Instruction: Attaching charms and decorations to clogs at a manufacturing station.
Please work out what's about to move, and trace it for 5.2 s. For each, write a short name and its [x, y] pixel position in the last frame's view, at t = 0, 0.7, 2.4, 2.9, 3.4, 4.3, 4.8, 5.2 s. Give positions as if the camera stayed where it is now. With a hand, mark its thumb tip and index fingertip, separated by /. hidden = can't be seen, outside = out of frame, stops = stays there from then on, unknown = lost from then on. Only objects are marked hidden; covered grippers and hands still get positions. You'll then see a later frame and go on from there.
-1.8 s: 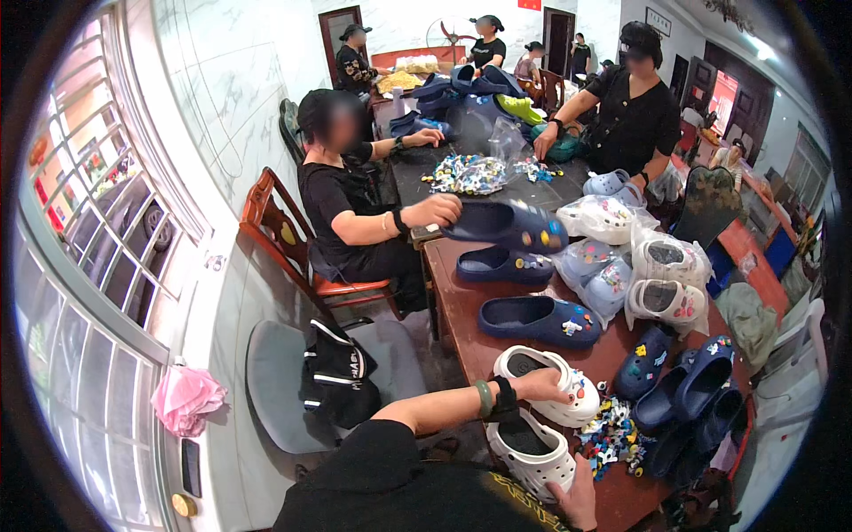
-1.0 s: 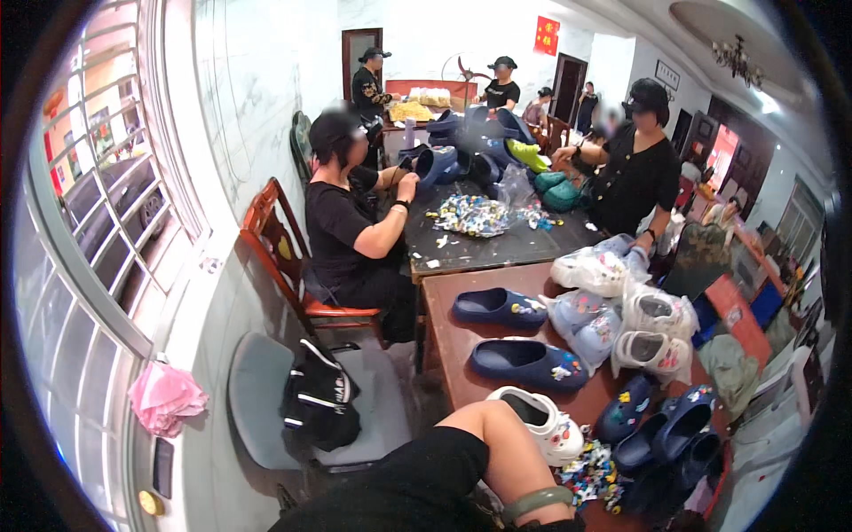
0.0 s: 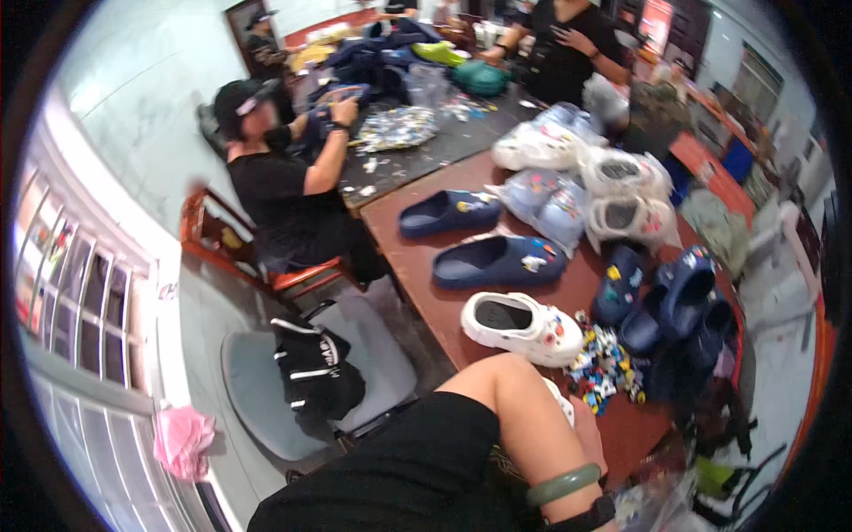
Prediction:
white clog with few charms: [559, 406] [530, 406] [558, 393] [555, 390] [550, 392] [522, 381] [530, 410] [534, 410]
right hand: [547, 435]/[574, 399] [543, 432]/[569, 400] [554, 431]/[575, 398] [558, 428]/[576, 395] [562, 422]/[575, 396] [550, 435]/[569, 402] [548, 436]/[572, 400] [543, 453]/[572, 402]

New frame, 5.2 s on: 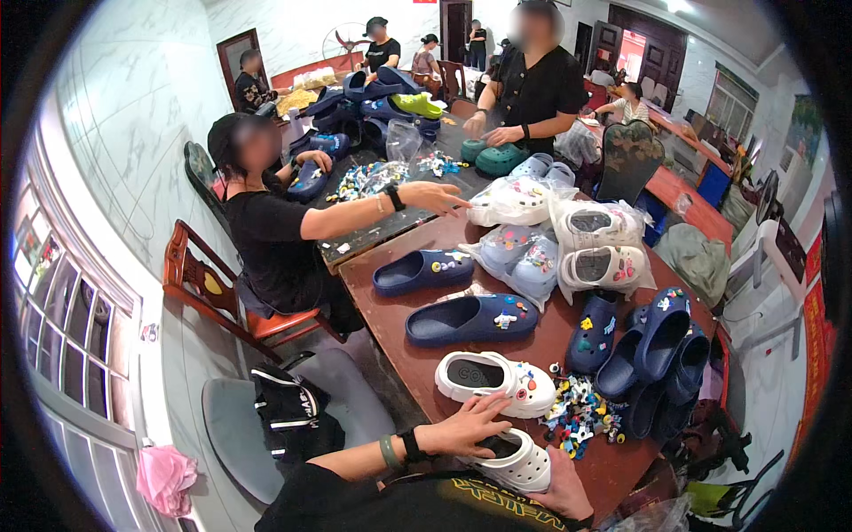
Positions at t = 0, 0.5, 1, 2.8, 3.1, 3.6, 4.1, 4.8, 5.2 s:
white clog with few charms: [511, 459] [501, 438] [504, 441] [496, 435] stops
left hand: [487, 455]/[508, 425] [489, 439]/[507, 407] [491, 438]/[513, 406] [259, 349]/[232, 213] [287, 321]/[272, 200] [292, 298]/[284, 208] [243, 336]/[244, 265] [496, 453]/[487, 440] [508, 444]/[510, 436]
right hand: [523, 498]/[549, 450] [526, 469]/[543, 426] [531, 472]/[552, 427] unknown

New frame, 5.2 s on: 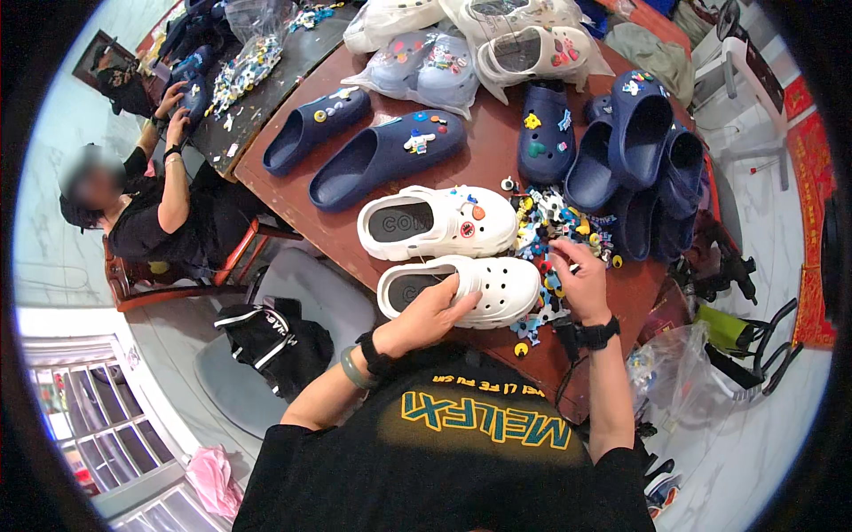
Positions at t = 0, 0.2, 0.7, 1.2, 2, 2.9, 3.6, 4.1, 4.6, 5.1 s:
dark red shoe charm: [551, 249] [535, 266] [503, 259] hidden hidden hidden hidden hidden hidden hidden
left hand: [476, 299]/[478, 286] [479, 293]/[484, 281] [477, 293]/[480, 281] [482, 300]/[478, 296] [485, 308]/[497, 294] [483, 300]/[494, 290] [481, 295]/[491, 288] [489, 301]/[500, 290] [499, 310]/[503, 303] [479, 291]/[489, 281]
right hand: [553, 257]/[553, 245] [537, 278]/[535, 265] [509, 272]/[504, 256] [499, 279]/[498, 264] [502, 288]/[502, 272] [508, 284]/[507, 283] [496, 278]/[514, 280] [505, 286]/[502, 272] [508, 291]/[504, 273] [503, 277]/[505, 275]

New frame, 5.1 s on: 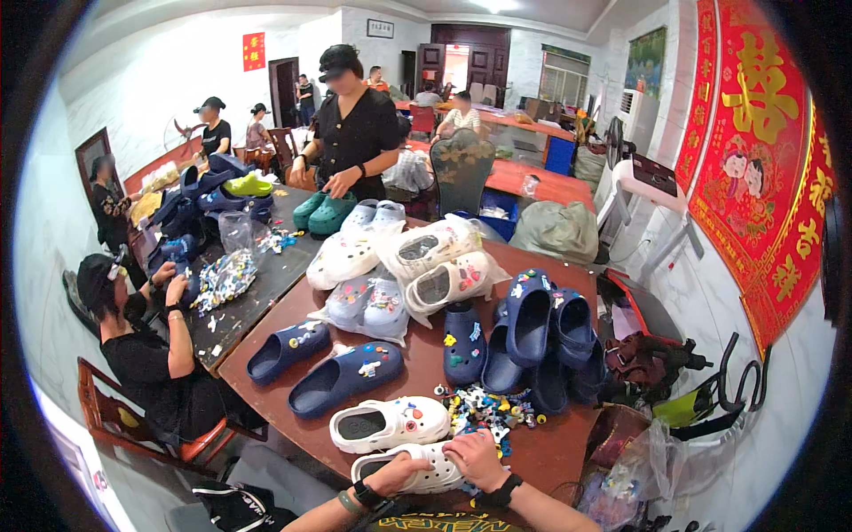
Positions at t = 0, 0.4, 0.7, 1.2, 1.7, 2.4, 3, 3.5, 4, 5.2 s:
dark red shoe charm: hidden hidden hidden hidden [449, 445] [454, 473] [449, 448] stops
left hand: [430, 468]/[438, 461] [425, 469]/[432, 460] [425, 473]/[432, 467] [433, 479]/[438, 473] [432, 462]/[443, 454] [431, 492]/[440, 470] [433, 466]/[439, 458] stops
right hand: [446, 455]/[448, 452] [444, 455]/[445, 451] [443, 459]/[444, 451] [439, 465]/[442, 454] [459, 451]/[463, 438] [451, 475]/[452, 458] [469, 463]/[467, 446] outside outside outside

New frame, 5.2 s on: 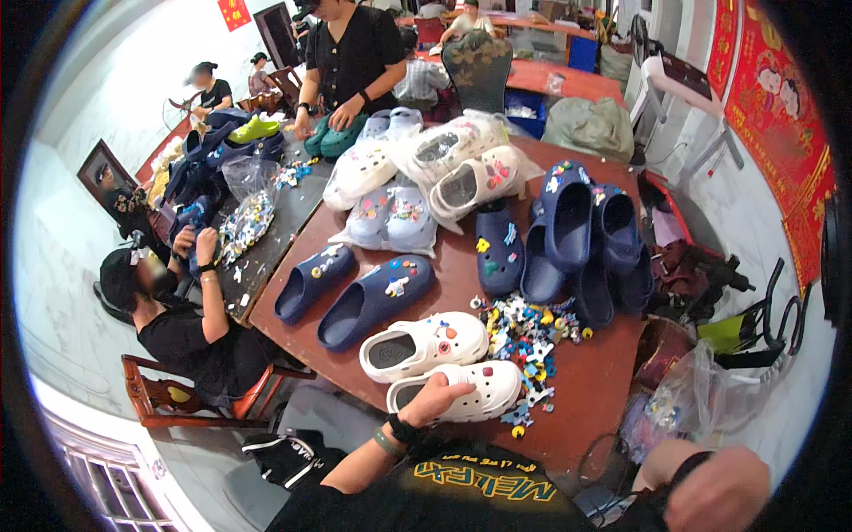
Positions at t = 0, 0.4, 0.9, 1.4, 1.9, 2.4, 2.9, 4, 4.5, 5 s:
blue and white shoe charm: hidden hidden hidden hidden hidden hidden hidden [590, 378] [545, 384] hidden
left hand: [472, 388]/[478, 380] [472, 386]/[480, 379] [436, 423]/[437, 390] [242, 503]/outside outside [606, 459]/[648, 471] unknown
right hand: outside [529, 420]/[528, 397] [527, 426]/[525, 402] [525, 419]/[525, 400] [524, 423]/[526, 404] [526, 417]/[530, 397] [540, 420]/[541, 408] [590, 386]/[590, 376] [542, 391]/[547, 383] [548, 405]/[551, 395]

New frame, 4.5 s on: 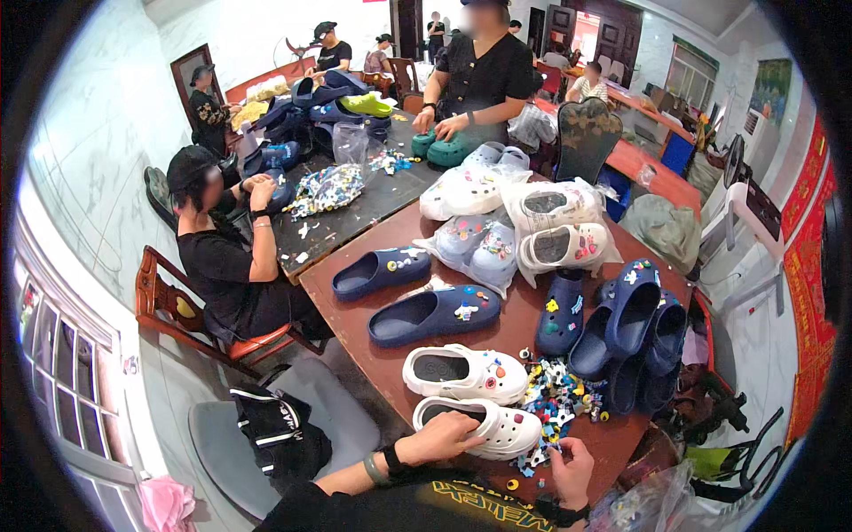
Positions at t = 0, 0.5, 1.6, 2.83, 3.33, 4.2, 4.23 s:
blue and white shoe charm: [556, 447] hidden [536, 468] [503, 427] [505, 438] [500, 424] [500, 424]
left hand: [483, 439]/[473, 433] outside/[611, 530] outside [490, 436]/[498, 425] [500, 431]/[493, 429] [481, 421]/[487, 411] [484, 414]/[498, 401]
right hand: [552, 451]/[559, 447] [549, 466]/[555, 459] [532, 473]/[539, 464] [502, 434]/[510, 429] [507, 454]/[507, 445] [504, 437]/[507, 425] [504, 437]/[507, 425]

